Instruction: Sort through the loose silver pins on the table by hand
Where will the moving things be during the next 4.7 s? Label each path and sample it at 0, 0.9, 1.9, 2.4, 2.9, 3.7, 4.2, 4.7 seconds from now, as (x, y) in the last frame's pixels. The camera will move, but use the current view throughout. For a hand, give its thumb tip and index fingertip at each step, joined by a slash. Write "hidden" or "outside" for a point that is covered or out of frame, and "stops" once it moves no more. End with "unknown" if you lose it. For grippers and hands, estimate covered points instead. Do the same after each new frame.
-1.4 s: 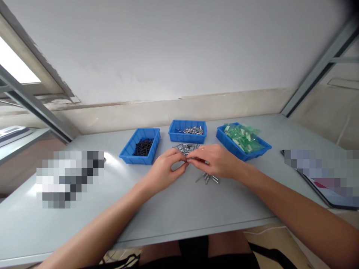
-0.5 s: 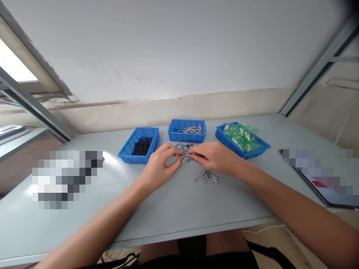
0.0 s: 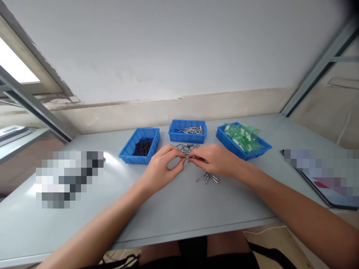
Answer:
right hand: (192, 161)/(190, 162) (193, 158)/(190, 156) (193, 156)/(191, 156) (189, 164)/(191, 166) (194, 160)/(189, 160) (193, 157)/(189, 156) (193, 158)/(190, 160) (194, 155)/(189, 151)

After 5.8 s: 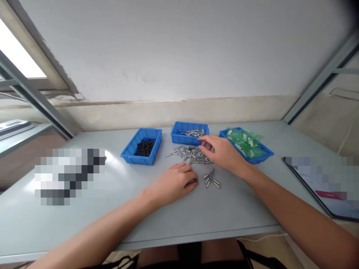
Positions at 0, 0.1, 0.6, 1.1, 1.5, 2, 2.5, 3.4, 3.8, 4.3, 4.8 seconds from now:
silver metal pin: (196, 182) (196, 179) (192, 169) (188, 159) (189, 160) (189, 157) (188, 161) (189, 156) (189, 159) (188, 155) (190, 158)
left hand: (198, 184)/(197, 183) (195, 181)/(196, 182) (183, 164)/(184, 164) (185, 162)/(187, 164) (186, 163)/(188, 164) (185, 160)/(187, 161) (187, 163)/(190, 162) (186, 162)/(188, 162) (185, 160)/(187, 160) (184, 157)/(185, 157) (187, 164)/(189, 164)
right hand: (202, 146)/(198, 141) (200, 150)/(195, 146) (196, 161)/(192, 162) (195, 161)/(190, 160) (194, 162)/(190, 162) (194, 160)/(191, 159) (192, 165)/(193, 168) (195, 159)/(192, 157) (193, 164)/(191, 165) (195, 160)/(193, 159) (196, 160)/(191, 159)

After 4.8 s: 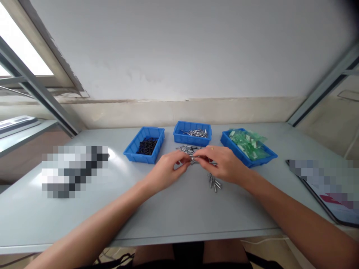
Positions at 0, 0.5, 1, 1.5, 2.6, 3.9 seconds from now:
silver metal pin: (192, 158) (190, 151) (192, 160) (190, 157) (191, 157) (186, 151)
left hand: (188, 165)/(191, 165) (184, 155)/(186, 155) (190, 162)/(192, 161) (189, 165)/(191, 159) (186, 160)/(187, 160) (183, 153)/(185, 153)

